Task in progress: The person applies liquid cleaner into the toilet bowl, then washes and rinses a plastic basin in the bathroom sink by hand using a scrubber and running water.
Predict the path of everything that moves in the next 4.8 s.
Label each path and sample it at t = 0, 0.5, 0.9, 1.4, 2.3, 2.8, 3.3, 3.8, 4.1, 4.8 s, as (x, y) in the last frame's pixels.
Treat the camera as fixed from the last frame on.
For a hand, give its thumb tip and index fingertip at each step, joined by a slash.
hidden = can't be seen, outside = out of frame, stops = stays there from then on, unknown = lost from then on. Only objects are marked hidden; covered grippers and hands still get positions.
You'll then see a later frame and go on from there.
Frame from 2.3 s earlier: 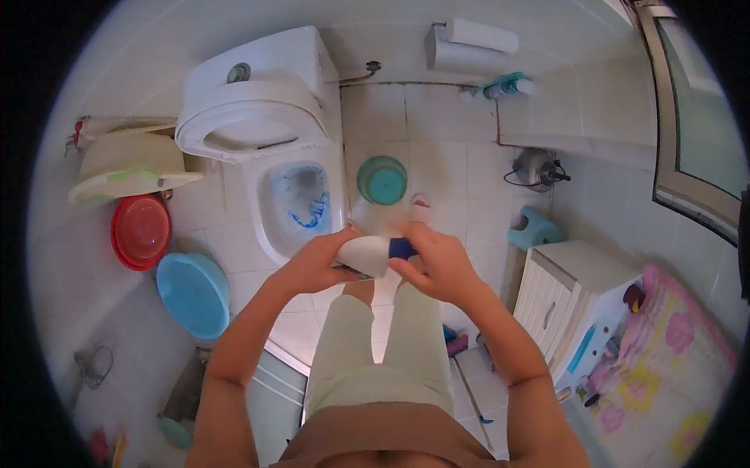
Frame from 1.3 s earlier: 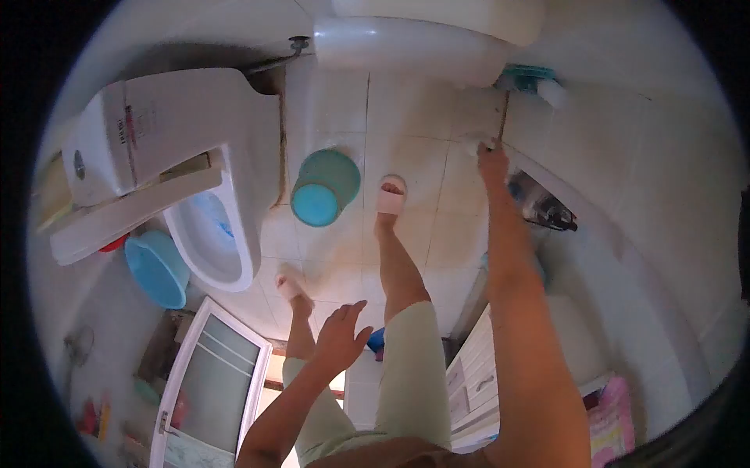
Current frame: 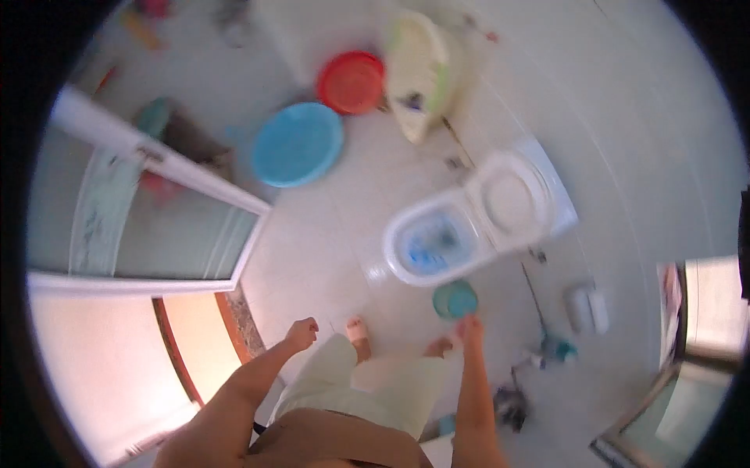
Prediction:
dark gray scrubber cloth: (415, 99) (415, 99) (415, 99) (415, 99) (414, 95) (354, 58) (320, 91) (321, 393) outside outside
left hand: (314, 331)/(315, 329) (258, 298)/(259, 298) (231, 184)/(233, 180) (244, 149)/(247, 149) (269, 145)/(268, 148) (300, 83)/(302, 89) (315, 86)/(323, 90) (320, 391)/(320, 397) outside outside
right hand: (467, 315)/(464, 320) (428, 328)/(426, 332) (365, 167)/(367, 166) (363, 109)/(377, 104) (400, 99)/(402, 98) (354, 59)/(356, 58) (300, 105)/(307, 106) (294, 382)/(303, 385) outside outside

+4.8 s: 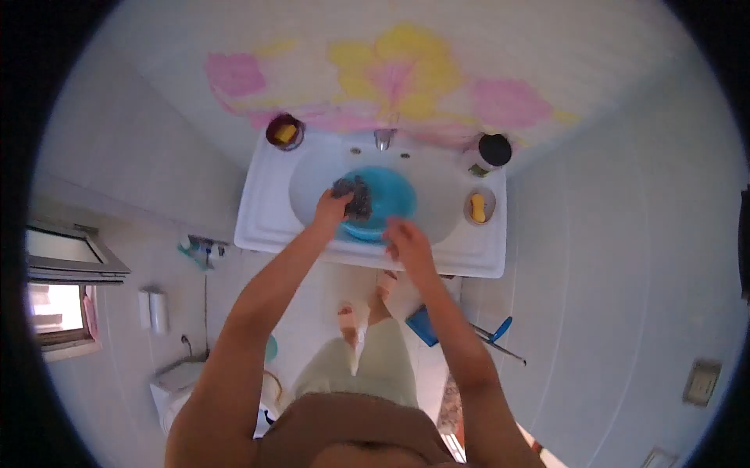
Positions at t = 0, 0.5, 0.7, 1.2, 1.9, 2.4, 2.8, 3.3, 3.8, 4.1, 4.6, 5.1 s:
dark gray scrubber cloth: (354, 197) (376, 173) (376, 173) (376, 173) (376, 173) (376, 173) (376, 173) (380, 196) (418, 208) (390, 229) (404, 233) (398, 232)
small blue plastic basin: (377, 202) (377, 202) (377, 202) (377, 202) (377, 202) (377, 202) (377, 202) (377, 202) (398, 201) (407, 200) stops
pink and yellow floral cloth: (393, 76) (393, 76) (390, 56) (398, 59) (400, 80) (395, 84) (401, 96) stops
left hand: (351, 194)/(347, 192) (366, 136)/(363, 134) (364, 121)/(368, 120) (372, 117)/(374, 111) (360, 98)/(364, 98) (376, 142)/(383, 143) (385, 159)/(385, 159) (387, 183)/(384, 179) (421, 204)/(418, 206) (389, 228)/(391, 225) (409, 228)/(408, 229) (399, 230)/(402, 228)
right hand: (392, 230)/(389, 224) (412, 132)/(412, 131) (415, 134)/(414, 130) (429, 129)/(423, 118) (418, 113)/(412, 121) (404, 106)/(407, 116) (404, 151)/(394, 154) (412, 181)/(418, 180) (426, 204)/(429, 210) (437, 196)/(440, 207) (432, 189)/(435, 202) (439, 192)/(442, 204)

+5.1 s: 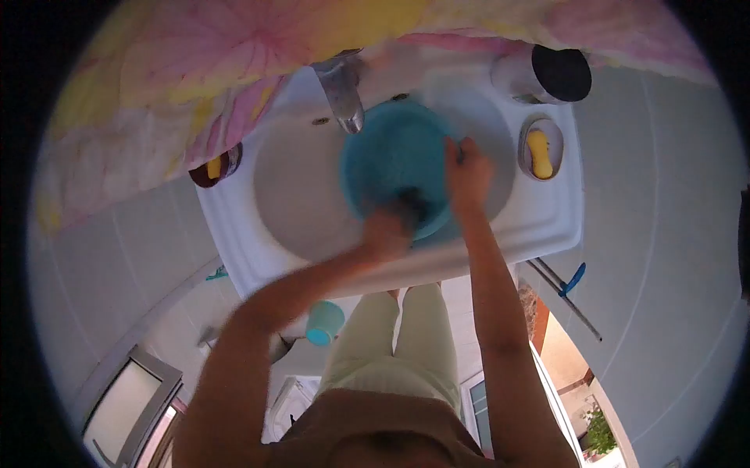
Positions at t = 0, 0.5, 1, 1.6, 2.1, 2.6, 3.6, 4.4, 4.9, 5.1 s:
dark gray scrubber cloth: (409, 207) (396, 209) (378, 199) (421, 213) (435, 210) (422, 135) (344, 166) (328, 208) (342, 220) (401, 157)
small blue plastic basin: (401, 170) (404, 172) (396, 174) (393, 178) (402, 178) (404, 174) (385, 176) (363, 189) (370, 179) (374, 175)
left hand: (409, 212)/(412, 201) (391, 224)/(403, 203) (377, 219)/(392, 201) (415, 239)/(422, 217) (426, 250)/(434, 220) (376, 151)/(408, 139) (337, 200)/(337, 195) (318, 199)/(329, 200) (322, 189)/(326, 191) (326, 189)/(332, 192)
right hand: (447, 140)/(458, 154) (447, 170)/(460, 163) (443, 171)/(458, 147) (440, 194)/(460, 173) (451, 187)/(468, 168) (455, 159)/(463, 137) (355, 162)/(359, 148) (352, 196)/(356, 184) (365, 207)/(364, 205) (414, 175)/(411, 165)

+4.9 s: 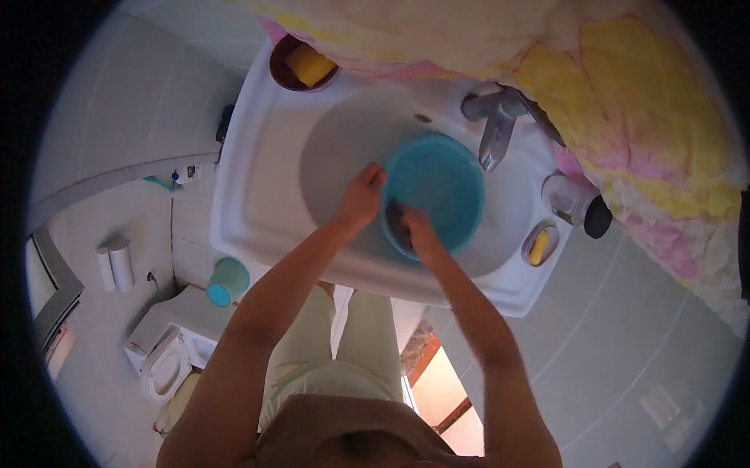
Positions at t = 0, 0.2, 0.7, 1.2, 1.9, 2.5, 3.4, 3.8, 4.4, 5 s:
dark gray scrubber cloth: (397, 219) (461, 195) (440, 158) (411, 163) (415, 187) (446, 186) (438, 244) (469, 182) (466, 161) (461, 152)
small blue plastic basin: (432, 197) (438, 197) (438, 198) (434, 200) (433, 198) (442, 202) (470, 213) (458, 208) stops
left hand: (381, 175)/(379, 178) (386, 177)/(385, 182) (383, 190)/(383, 195) (384, 189)/(386, 195) (390, 168)/(386, 160) (448, 177)/(440, 172) (437, 233)/(436, 230) (446, 174)/(458, 180) (469, 175)/(459, 165) (463, 170)/(455, 160)
right hand: (404, 214)/(398, 209) (444, 208)/(445, 198) (445, 149)/(448, 149) (431, 156)/(428, 151) (430, 199)/(434, 184) (482, 220)/(481, 214) (502, 224)/(504, 216) (496, 217)/(498, 210) (492, 227)/(493, 221) (488, 228)/(489, 221)

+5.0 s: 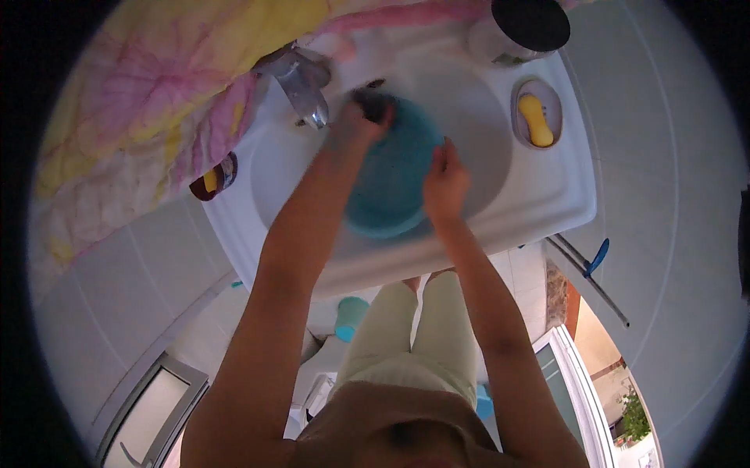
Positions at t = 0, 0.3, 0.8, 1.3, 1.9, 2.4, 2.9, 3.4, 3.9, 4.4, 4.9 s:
dark gray scrubber cloth: (371, 104) (414, 139) (401, 134) (389, 128) (411, 111) (394, 115) (433, 119) (403, 105) (357, 118) (348, 128) (323, 146)
left hand: (386, 116)/(380, 113) (418, 138)/(417, 138) (397, 148)/(404, 140) (399, 140)/(399, 130) (398, 127)/(409, 106) (395, 133)/(398, 106) (412, 124)/(417, 96) (396, 117)/(390, 96) (368, 130)/(353, 115) (359, 133)/(341, 120) (339, 154)/(320, 154)
right hand: (436, 150)/(439, 141) (433, 148)/(437, 139) (431, 139)/(431, 133) (434, 144)/(436, 137) (429, 174)/(443, 160) (429, 185)/(437, 178) (433, 155)/(438, 142) (430, 152)/(429, 138) (430, 155)/(432, 148) (434, 136)/(432, 125) (425, 147)/(426, 144)

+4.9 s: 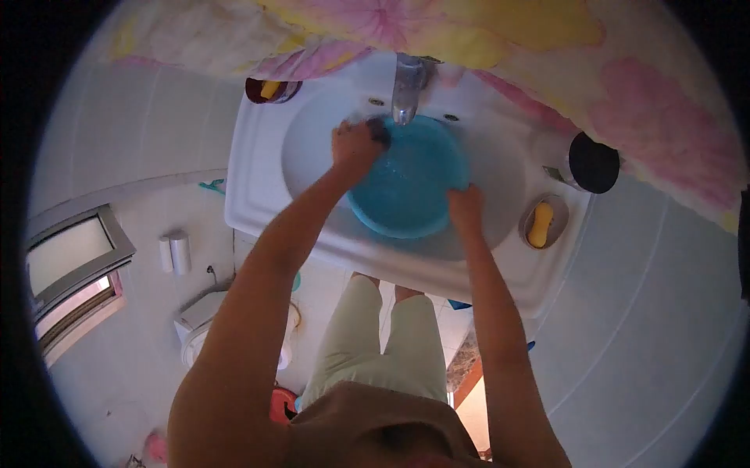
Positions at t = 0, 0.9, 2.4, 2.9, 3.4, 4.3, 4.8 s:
dark gray scrubber cloth: (377, 133) (407, 200) (393, 217) (392, 132) (390, 207) (339, 159) (364, 135)
small blue plastic basin: (408, 177) (396, 183) (372, 180) stops
left hand: (384, 148)/(370, 136) (425, 119)/(436, 121) (334, 195)/(338, 189) stops
right hand: (450, 189)/(451, 187) (421, 55)/(436, 84) (401, 211)/(404, 199) (398, 127)/(418, 141) (399, 218)/(389, 202) (350, 161)/(357, 161) (364, 141)/(366, 143)

